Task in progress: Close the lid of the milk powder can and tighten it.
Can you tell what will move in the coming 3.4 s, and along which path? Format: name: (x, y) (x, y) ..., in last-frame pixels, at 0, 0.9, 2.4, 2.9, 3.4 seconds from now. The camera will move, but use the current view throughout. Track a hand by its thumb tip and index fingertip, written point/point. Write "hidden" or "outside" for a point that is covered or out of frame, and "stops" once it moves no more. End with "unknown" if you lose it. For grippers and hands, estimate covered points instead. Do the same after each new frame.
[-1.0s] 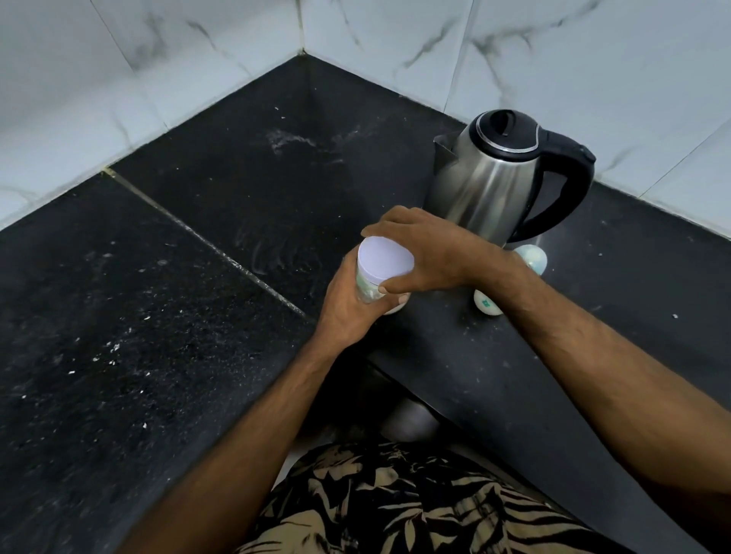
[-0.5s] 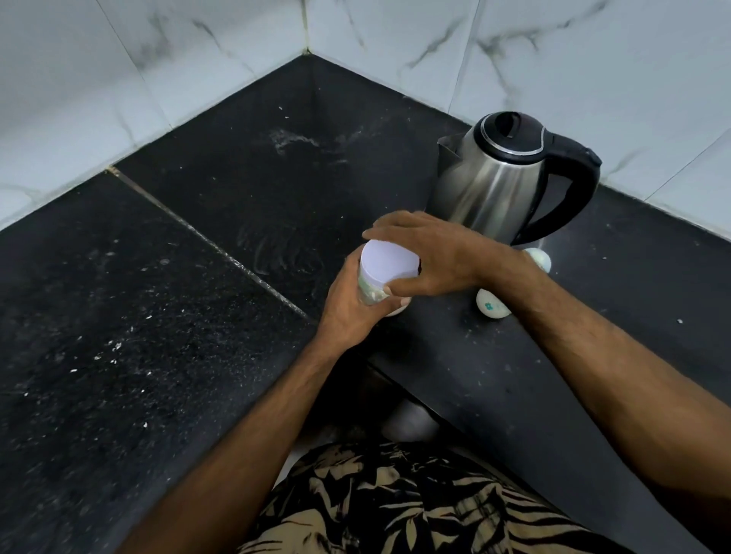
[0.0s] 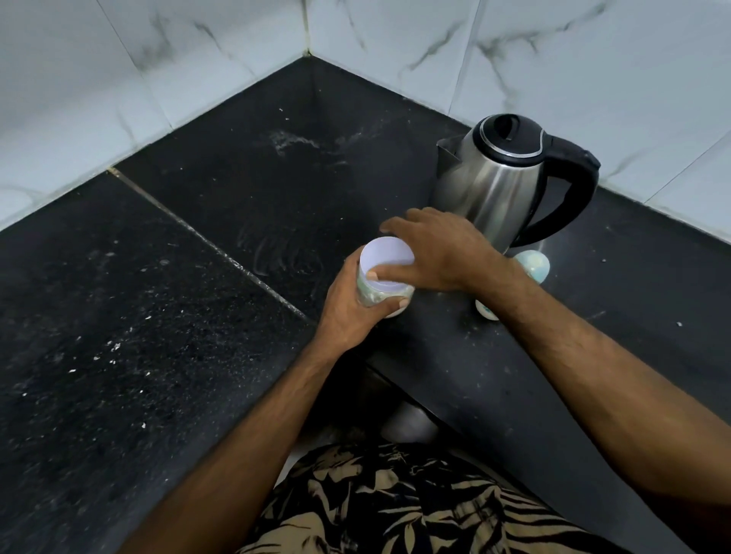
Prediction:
right hand: (374, 270)/(380, 226) (383, 293)/(365, 235) (373, 279)/(377, 226) (379, 289)/(365, 240) (373, 290)/(371, 242)

